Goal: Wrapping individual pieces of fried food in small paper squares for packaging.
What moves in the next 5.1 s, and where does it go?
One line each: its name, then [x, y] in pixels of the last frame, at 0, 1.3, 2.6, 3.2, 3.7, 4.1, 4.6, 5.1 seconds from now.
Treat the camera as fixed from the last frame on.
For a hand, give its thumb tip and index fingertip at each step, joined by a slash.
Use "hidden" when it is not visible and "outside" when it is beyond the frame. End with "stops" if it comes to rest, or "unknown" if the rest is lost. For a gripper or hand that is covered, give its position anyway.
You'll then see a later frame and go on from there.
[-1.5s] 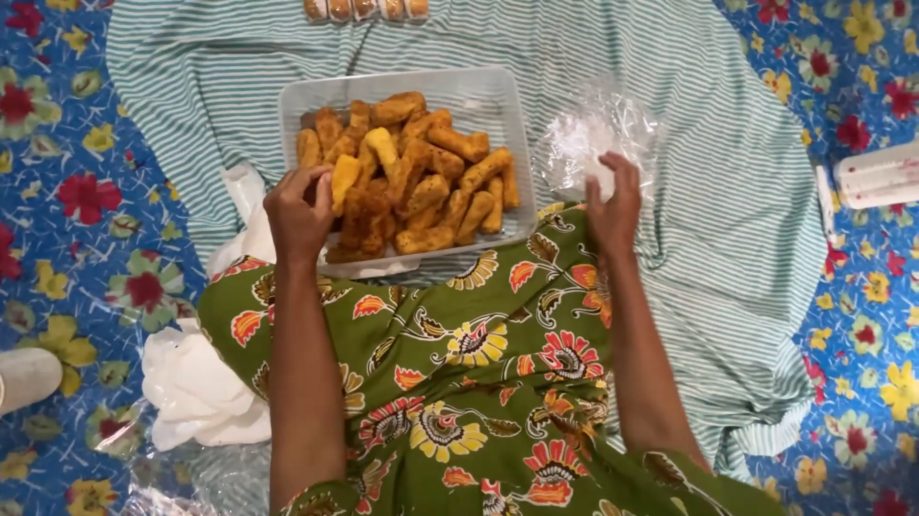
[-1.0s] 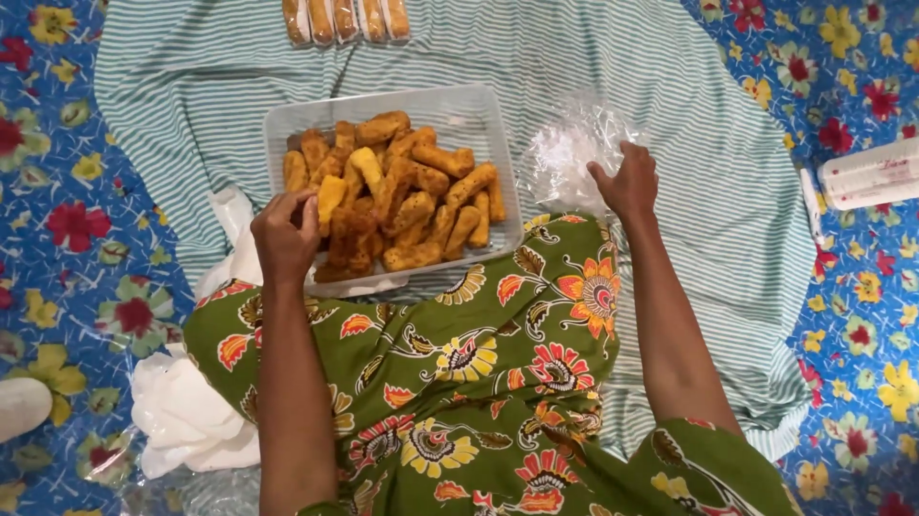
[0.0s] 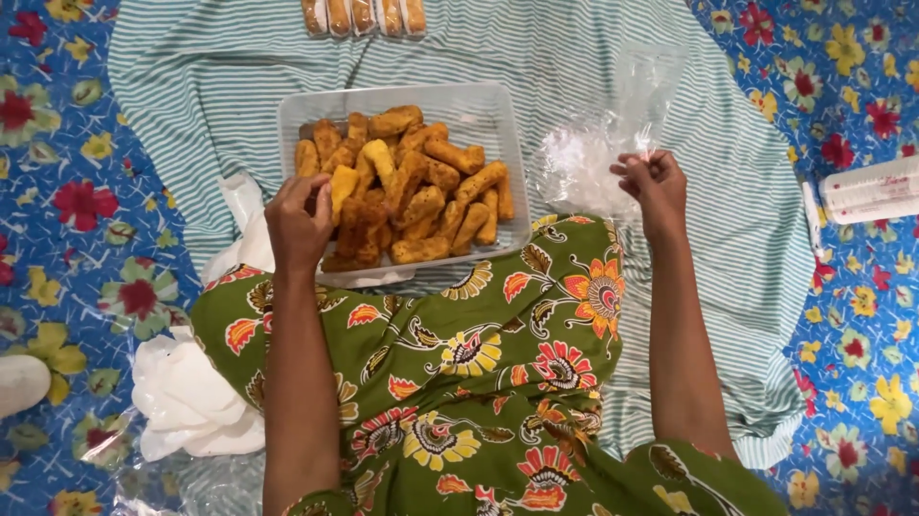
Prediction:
clear plastic bag: [643, 103] [462, 229] [479, 224] [476, 222] [503, 231] [565, 191] [497, 205] [497, 205]
left hand: [329, 186]/[330, 180] [429, 230]/[407, 187] [426, 238]/[427, 214] [429, 239]/[425, 206] [443, 247]/[445, 219] [403, 211]/[402, 195] [348, 190]/[336, 177] [223, 194]/[226, 194]
right hand: [631, 161]/[644, 163] [504, 243]/[503, 227] [533, 209]/[538, 196] [519, 242]/[529, 196] [555, 237]/[562, 202] [603, 201]/[613, 169] [582, 203]/[586, 184] [549, 233]/[535, 213]

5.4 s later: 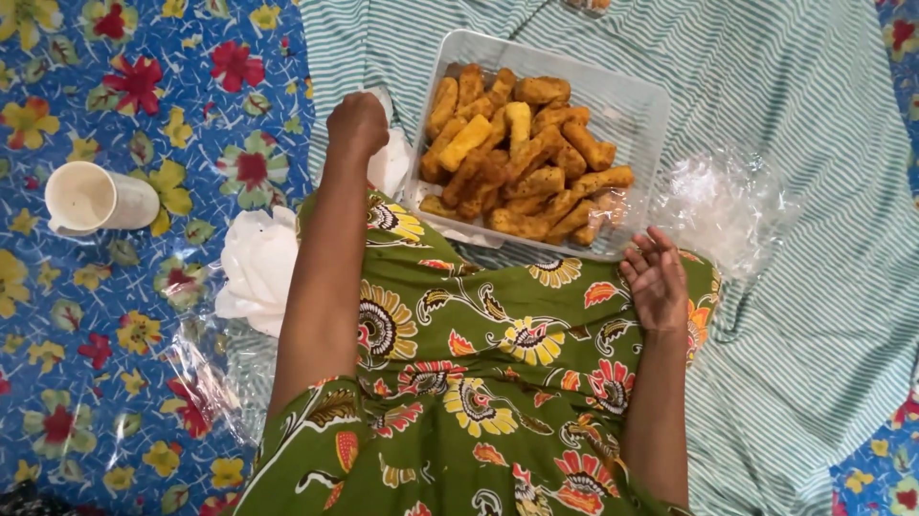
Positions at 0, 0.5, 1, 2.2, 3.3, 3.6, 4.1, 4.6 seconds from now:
white oval paper liner: hidden hidden [381, 118] [576, 272] [570, 268] stops
left hand: [370, 131]/[372, 124] [371, 142]/[368, 132] [356, 108]/[358, 101] [506, 181]/[499, 174] [481, 173]/[477, 166] [420, 179]/[420, 182] [407, 175]/[410, 177] [434, 174]/[434, 170]
right hand: [664, 257]/[653, 228] [664, 258]/[649, 229] [662, 262]/[649, 232] [600, 260]/[576, 236] [591, 257]/[570, 236] stops

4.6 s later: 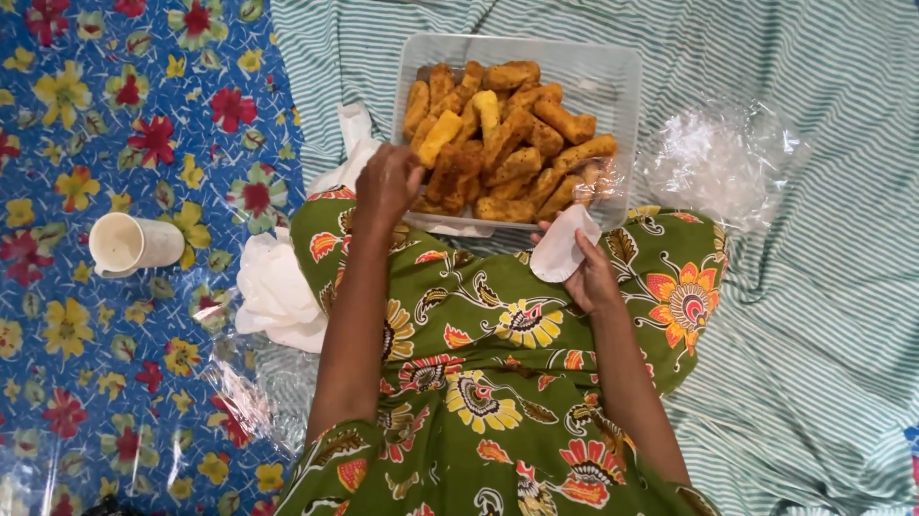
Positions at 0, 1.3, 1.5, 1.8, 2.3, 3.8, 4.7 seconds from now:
white oval paper liner: [563, 245] [561, 246] [559, 246] [560, 247] [560, 247] [518, 198] [538, 174]
yellow fried food stick: [438, 139] [438, 139] [438, 139] [438, 139] hidden [435, 133] [527, 192]
left hand: [413, 171]/[414, 167] [428, 158]/[425, 134] [430, 169]/[433, 122] [418, 165]/[449, 115] [431, 136]/[452, 118] [428, 171]/[450, 100] [522, 212]/[552, 162]
right hand: [581, 230]/[561, 213] [578, 231]/[556, 217] [578, 231]/[556, 216] [578, 232]/[556, 216] [578, 232]/[556, 217] [564, 171]/[522, 164] [581, 173]/[529, 152]

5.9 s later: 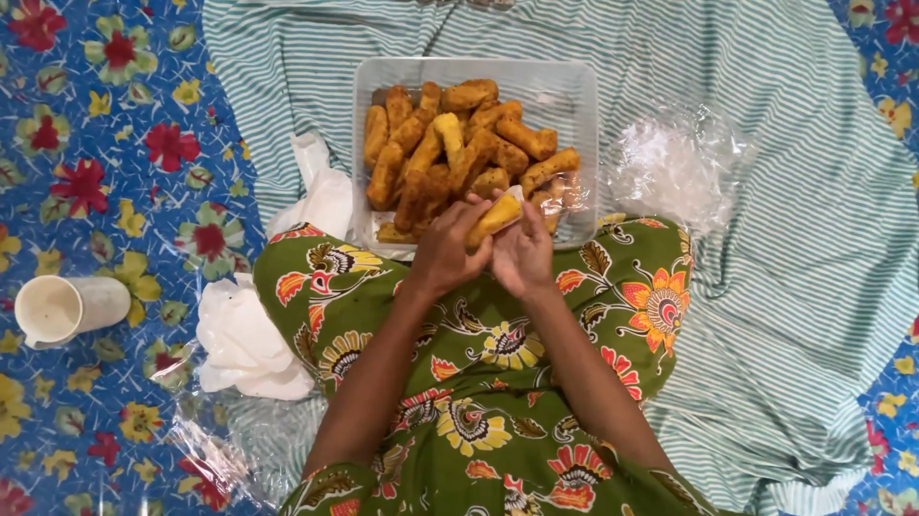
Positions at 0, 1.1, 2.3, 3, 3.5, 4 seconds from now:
white oval paper liner: [500, 216] [500, 234] [421, 165] stops
yellow fried food stick: [494, 219] [494, 230] [416, 162] stops
left hand: [487, 241]/[489, 205] [488, 250]/[492, 221] [415, 180]/[409, 156] [412, 182]/[403, 162] [411, 183]/[397, 169] [422, 181]/[413, 192]
right hand: [527, 194]/[493, 180] [521, 234]/[526, 206] [620, 244]/[612, 228] stops

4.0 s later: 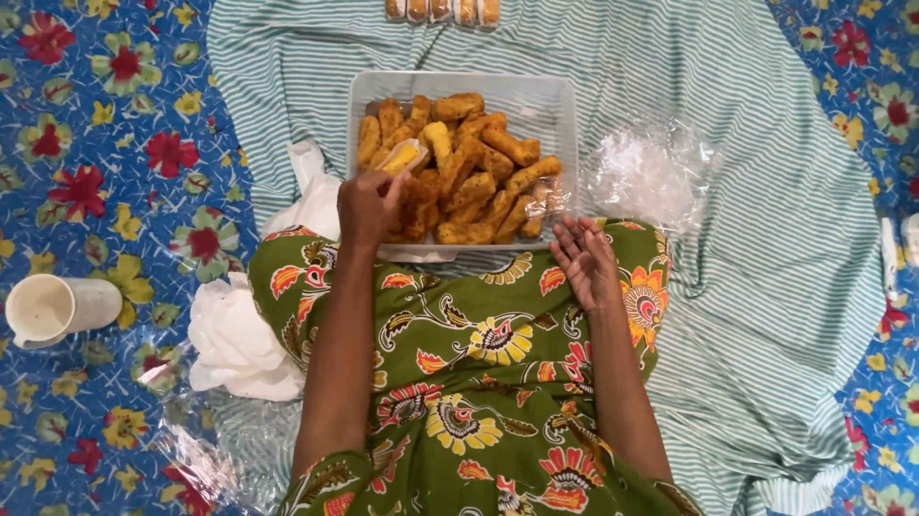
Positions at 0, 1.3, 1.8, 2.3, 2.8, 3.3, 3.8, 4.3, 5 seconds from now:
clear plastic bag: [547, 198] [558, 199] [515, 195] [485, 217] [501, 218] [478, 230] [470, 225] [473, 222] [507, 205]
white oval paper liner: [402, 161] [383, 167] stops
left hand: [405, 177]/[396, 188] [409, 175]/[402, 158] [491, 231]/[472, 174] [470, 204]/[463, 216] [482, 214]/[460, 226] [485, 226]/[466, 230] [465, 199]/[456, 185] [464, 216]/[472, 219] [459, 217]/[463, 195]
right hand: [590, 233]/[583, 219] [571, 198]/[582, 163] [553, 197]/[552, 190] [514, 246]/[514, 218] [550, 217]/[565, 189] [490, 219]/[484, 219] [491, 217]/[491, 221] [482, 217]/[483, 223] [461, 275]/[468, 253]

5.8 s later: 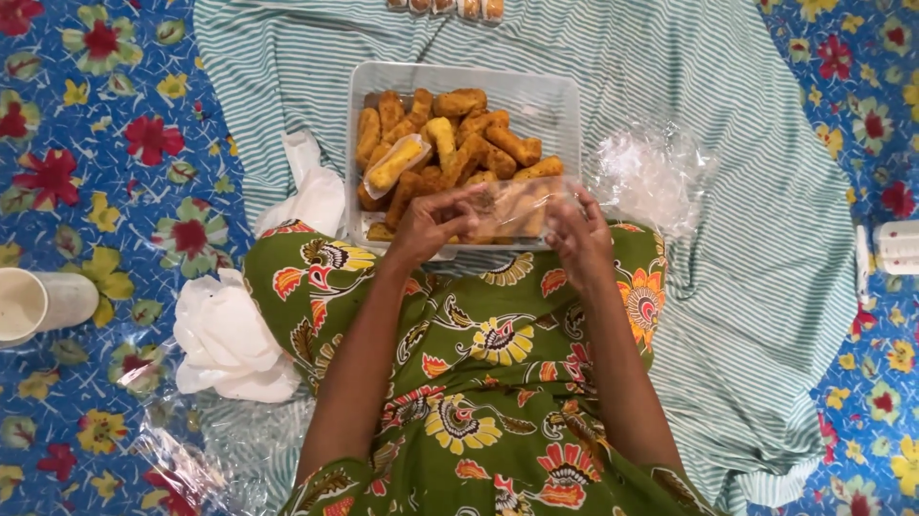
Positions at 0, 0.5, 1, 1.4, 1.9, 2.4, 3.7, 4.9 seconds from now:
clear plastic bag: [520, 208] [518, 202] [512, 205] [520, 208] [520, 216] [535, 219] [553, 224] [555, 226]
white oval paper liner: [396, 165] [396, 165] [396, 165] [396, 165] [396, 165] [396, 165] [411, 153] [401, 144]
left hand: [474, 222]/[476, 186] [475, 221]/[474, 188] [490, 231]/[494, 212] [494, 231]/[497, 213] [500, 240]/[509, 228] [469, 210]/[470, 193] [419, 165]/[391, 151] [406, 163]/[382, 153]
right hand: [567, 204]/[574, 181] [590, 201]/[578, 191] [556, 190]/[532, 165] [558, 192]/[533, 166] [553, 181]/[533, 181] [575, 178]/[550, 178] [592, 193]/[567, 193] [594, 193]/[570, 194]

